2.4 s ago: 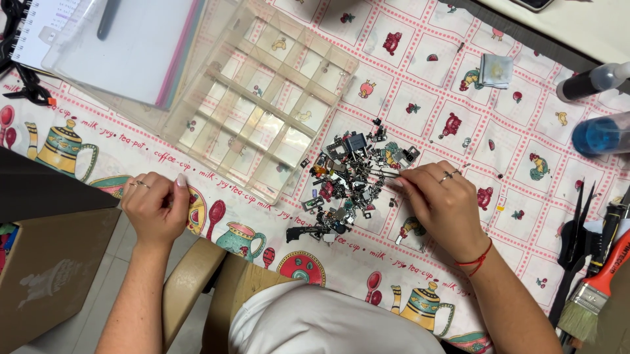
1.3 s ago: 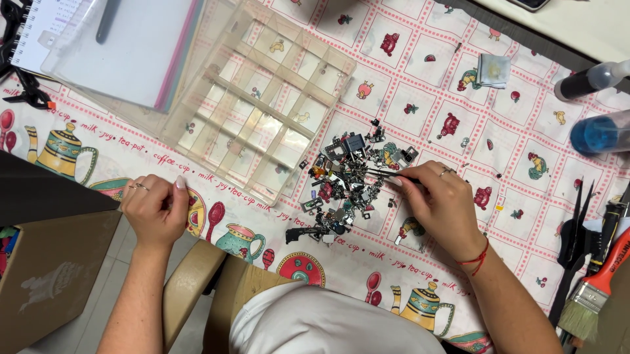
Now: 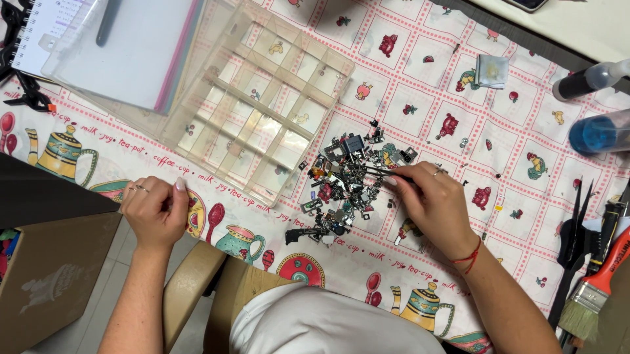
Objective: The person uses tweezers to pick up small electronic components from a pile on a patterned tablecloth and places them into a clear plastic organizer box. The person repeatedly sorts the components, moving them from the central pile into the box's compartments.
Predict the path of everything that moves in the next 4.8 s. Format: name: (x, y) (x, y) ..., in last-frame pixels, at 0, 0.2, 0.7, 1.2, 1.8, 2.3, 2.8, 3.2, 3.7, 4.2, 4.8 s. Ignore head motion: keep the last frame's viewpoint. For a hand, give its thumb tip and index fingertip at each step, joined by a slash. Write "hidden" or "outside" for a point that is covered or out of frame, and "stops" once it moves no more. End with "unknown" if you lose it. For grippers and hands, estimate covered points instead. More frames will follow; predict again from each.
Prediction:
black metal tweezers: (382, 171) (378, 174) (378, 174) (378, 176) (416, 163) (470, 140) (470, 133) (457, 132) (457, 133) (457, 133) (464, 157)
right hand: (392, 178)/(392, 173) (390, 179)/(388, 174) (392, 178)/(392, 175) (392, 180)/(391, 176) (432, 171)/(429, 167) (488, 149)/(489, 148) (484, 138)/(484, 136) (469, 137)/(474, 137) (469, 137)/(473, 136) (472, 138)/(474, 136) (473, 160)/(470, 155)

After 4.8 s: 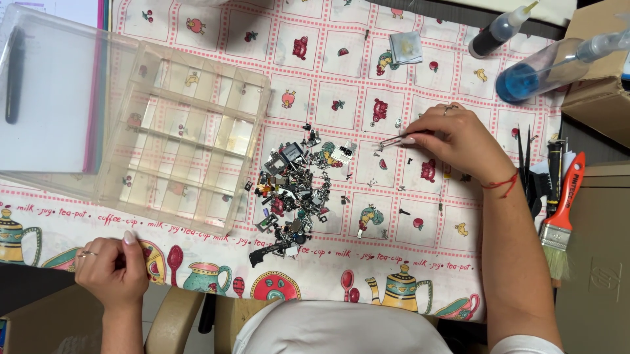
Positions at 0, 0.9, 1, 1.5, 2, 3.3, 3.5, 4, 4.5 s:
black metal tweezers: (400, 139) (406, 130) (404, 130) (400, 150) (408, 151) (404, 134) (397, 133) (387, 147) (348, 172)
right hand: (408, 140)/(405, 136) (416, 132)/(411, 129) (418, 131)/(413, 127) (413, 150)/(410, 145) (418, 153)/(413, 146) (416, 135)/(412, 131) (417, 131)/(412, 129) (400, 148)/(395, 142) (355, 180)/(355, 175)

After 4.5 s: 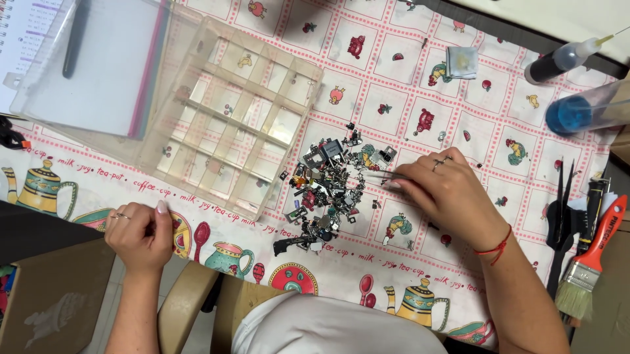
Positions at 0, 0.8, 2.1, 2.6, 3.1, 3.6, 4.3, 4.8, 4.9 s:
black metal tweezers: (388, 175) (370, 170) (425, 185) (417, 178) (373, 173) (373, 174) (420, 177) (425, 184) (426, 184)
right hand: (395, 184)/(394, 179) (382, 171)/(383, 171) (439, 185)/(440, 187) (433, 180)/(430, 178) (399, 168)/(385, 168) (401, 166)/(387, 171) (440, 176)/(436, 175) (441, 185)/(439, 182) (442, 186)/(439, 182)

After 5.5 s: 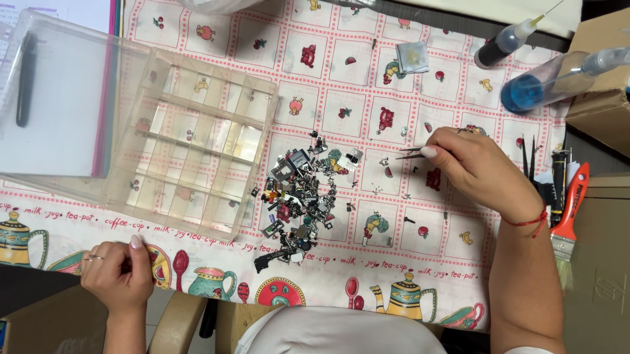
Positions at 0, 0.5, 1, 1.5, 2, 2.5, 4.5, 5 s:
black metal tweezers: (413, 153) (402, 162) (392, 178) (382, 147) (395, 161) (397, 176) hidden hidden
left hand: (133, 235)/(135, 265) (133, 235)/(135, 264) (134, 236)/(135, 265) (134, 235)/(135, 264) (133, 235)/(135, 264) (133, 235)/(134, 264) (122, 242)/(131, 264) (123, 242)/(130, 263)
right hand: (427, 151)/(435, 160) (405, 168)/(406, 164) (399, 180)/(404, 176) (388, 147)/(402, 150) (399, 162)/(408, 163) (406, 177)/(413, 175) unknown

